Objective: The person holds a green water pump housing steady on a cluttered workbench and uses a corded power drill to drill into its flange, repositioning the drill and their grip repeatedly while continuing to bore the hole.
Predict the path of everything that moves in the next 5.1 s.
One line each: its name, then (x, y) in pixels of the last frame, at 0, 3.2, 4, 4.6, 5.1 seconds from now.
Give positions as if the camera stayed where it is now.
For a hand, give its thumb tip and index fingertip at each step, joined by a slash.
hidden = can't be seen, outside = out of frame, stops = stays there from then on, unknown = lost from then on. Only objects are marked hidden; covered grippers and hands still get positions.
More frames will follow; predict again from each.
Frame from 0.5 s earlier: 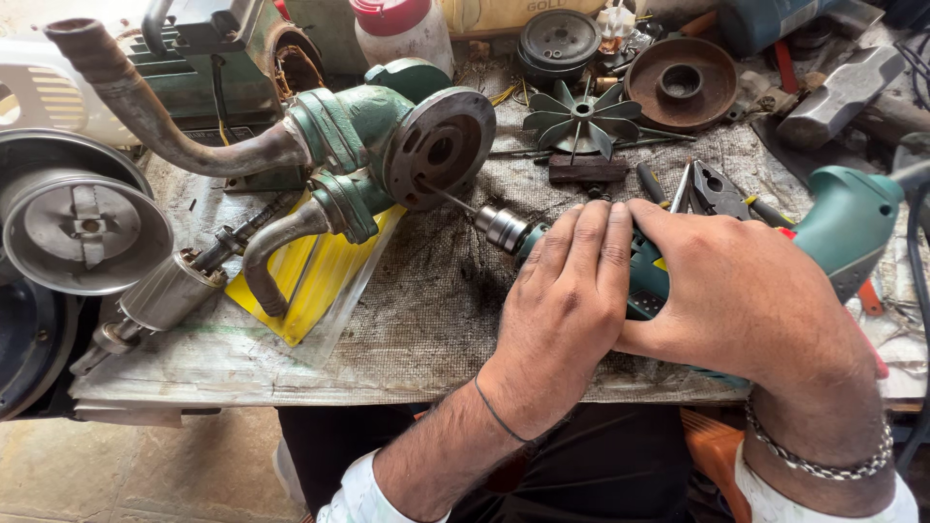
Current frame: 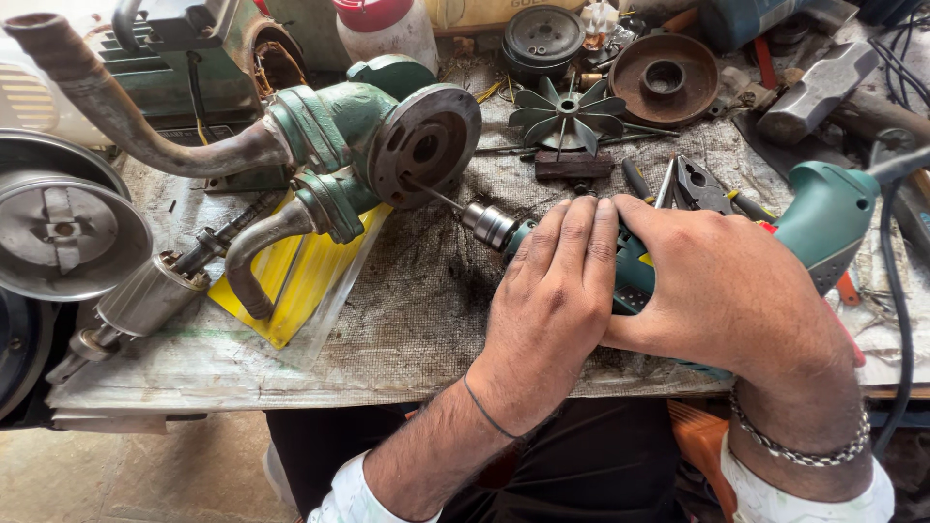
left hand: (584, 279)/(602, 202) (544, 427)/(582, 421) (600, 269)/(613, 189) (591, 272)/(614, 187) (605, 265)/(617, 188)
right hand: (592, 315)/(628, 226) (602, 319)/(625, 210) (602, 310)/(630, 193) (604, 318)/(644, 201) (613, 312)/(644, 201)

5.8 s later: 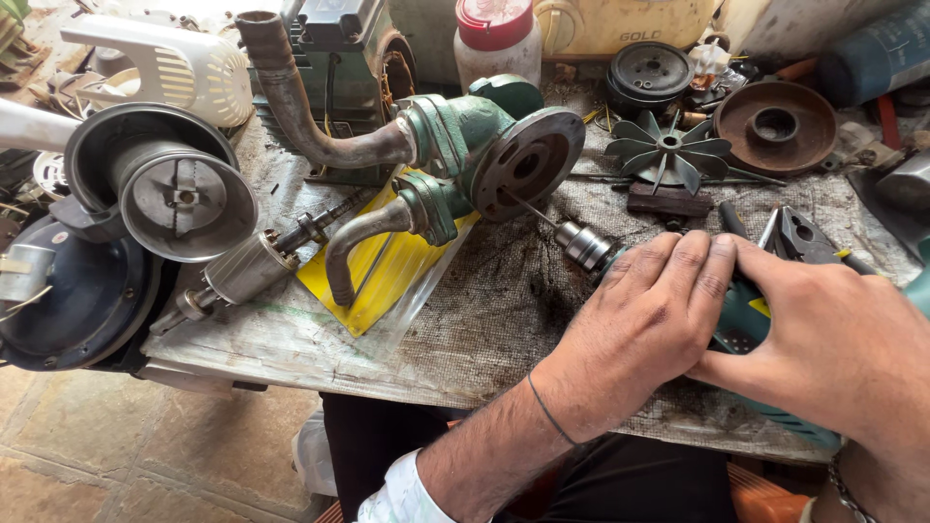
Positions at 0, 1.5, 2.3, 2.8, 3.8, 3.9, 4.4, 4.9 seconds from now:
green corded power drill: (741, 315) (745, 329) stops
right hand: (686, 357)/(735, 265) (683, 370)/(730, 266) (688, 375)/(733, 280) (689, 377)/(734, 289) (691, 370)/(736, 294) (694, 371)/(740, 297) (691, 369)/(741, 288) (688, 371)/(750, 305)

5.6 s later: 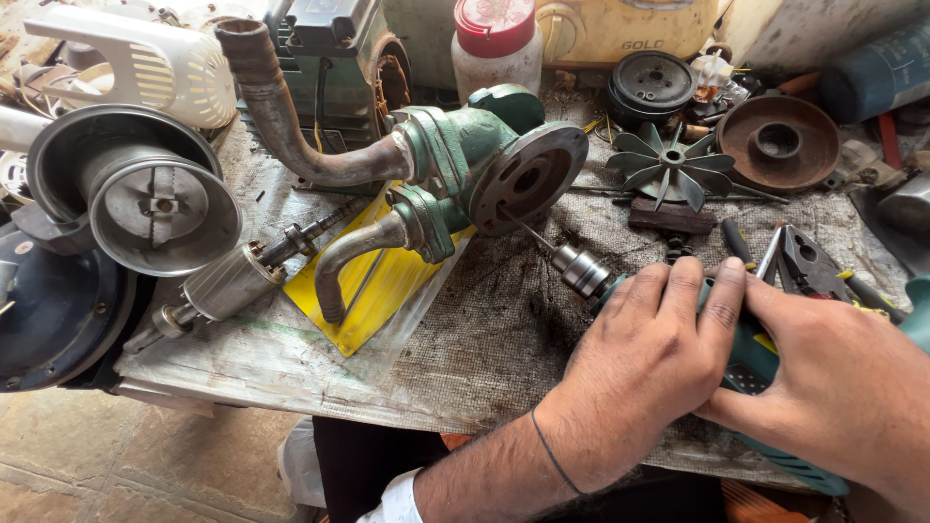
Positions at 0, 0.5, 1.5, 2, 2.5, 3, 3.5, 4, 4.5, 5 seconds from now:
left hand: (689, 340)/(725, 258) (694, 336)/(724, 257) (700, 335)/(739, 255) (686, 337)/(736, 252) (691, 334)/(732, 252) (695, 334)/(736, 255) (698, 333)/(736, 255) (703, 337)/(744, 258) stops
right hand: (683, 390)/(738, 321) (682, 391)/(734, 311) (686, 382)/(741, 300) (694, 380)/(749, 316) (690, 384)/(741, 316) (685, 386)/(737, 310) (687, 385)/(741, 314) (696, 384)/(751, 308) (693, 384)/(753, 306) (696, 386)/(757, 315)

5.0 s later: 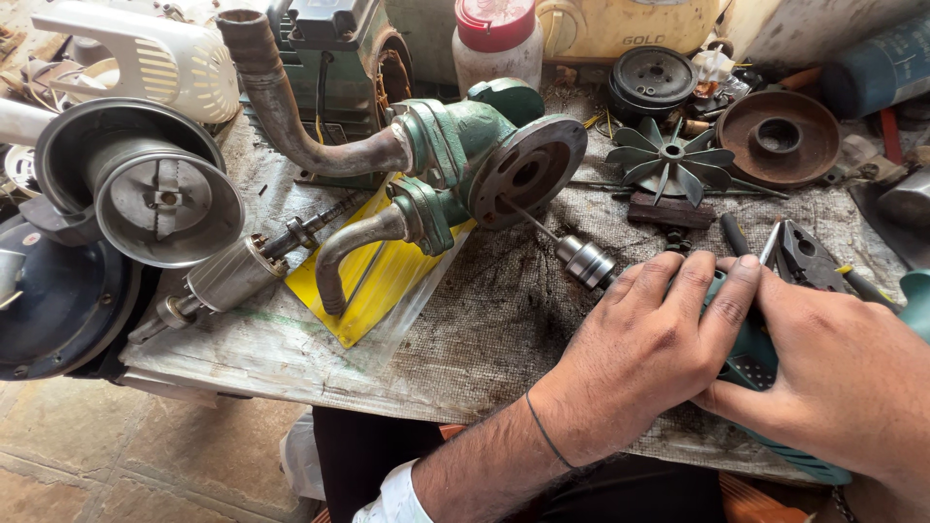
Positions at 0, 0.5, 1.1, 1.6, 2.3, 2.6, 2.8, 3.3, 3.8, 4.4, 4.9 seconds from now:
right hand: (695, 382)/(758, 311) (691, 380)/(742, 288) (691, 383)/(744, 296) (694, 382)/(744, 288) (692, 382)/(742, 286) (690, 381)/(747, 290) (689, 379)/(750, 296) (692, 379)/(743, 284) (687, 378)/(732, 279) stops

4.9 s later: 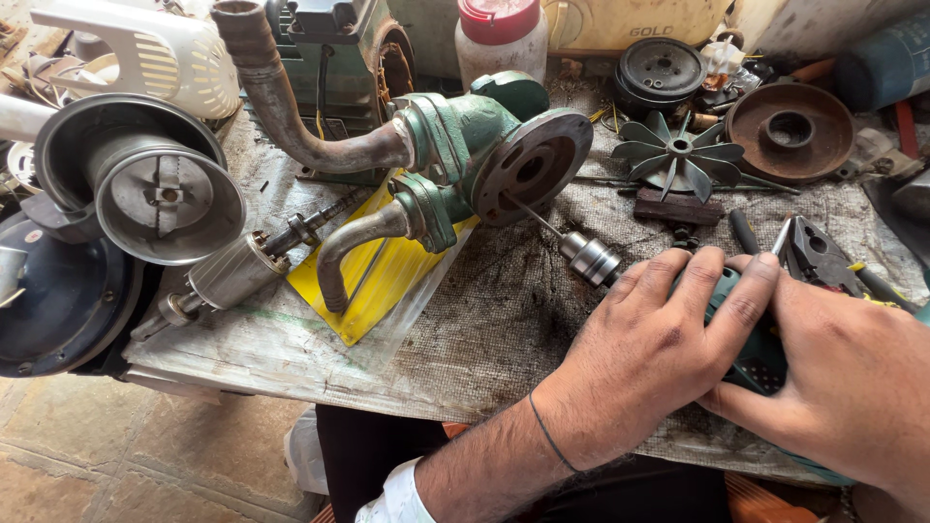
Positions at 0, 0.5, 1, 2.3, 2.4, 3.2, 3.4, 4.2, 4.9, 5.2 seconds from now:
left hand: (715, 333)/(766, 252) (713, 332)/(769, 252) (716, 331)/(769, 252) (711, 333)/(766, 253) (712, 332)/(766, 253) (716, 331)/(767, 253) (716, 331)/(765, 254) (670, 317)/(700, 243) (677, 313)/(710, 242) (675, 313)/(711, 242)
right hand: (695, 378)/(741, 278) (695, 377)/(740, 278) (693, 375)/(736, 279) (696, 378)/(742, 276) (700, 378)/(741, 278) (694, 378)/(741, 281) (696, 377)/(741, 278) (683, 380)/(759, 243) (684, 382)/(747, 240) (689, 380)/(746, 244)

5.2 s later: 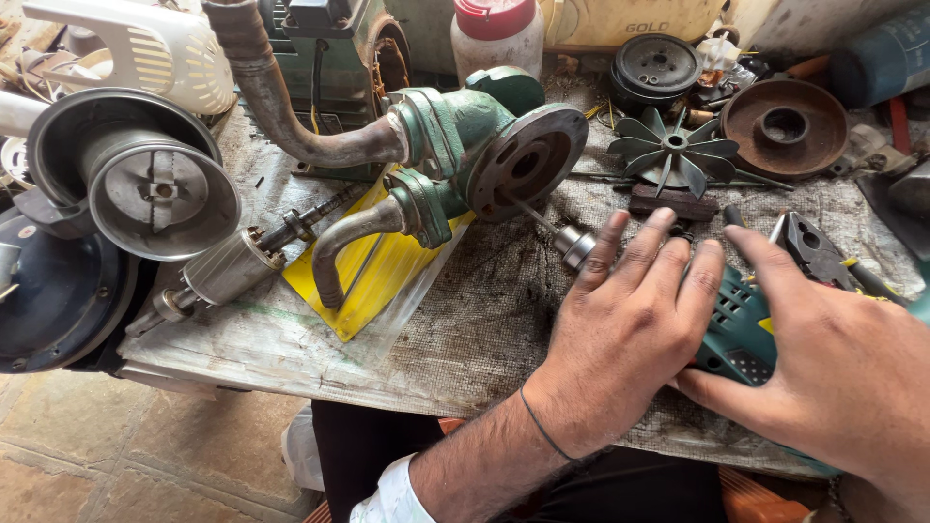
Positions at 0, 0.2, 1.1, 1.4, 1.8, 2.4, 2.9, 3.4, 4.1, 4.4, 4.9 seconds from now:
left hand: (670, 309)/(706, 238) (672, 301)/(701, 238) (666, 309)/(700, 240) (667, 315)/(702, 241) (673, 313)/(702, 242) (671, 312)/(698, 241) (672, 311)/(699, 240) (663, 329)/(700, 241) (672, 323)/(699, 241) (668, 317)/(698, 241) (667, 308)/(684, 250)
right hand: (684, 376)/(741, 240) (680, 375)/(732, 262) (681, 379)/(736, 267) stops

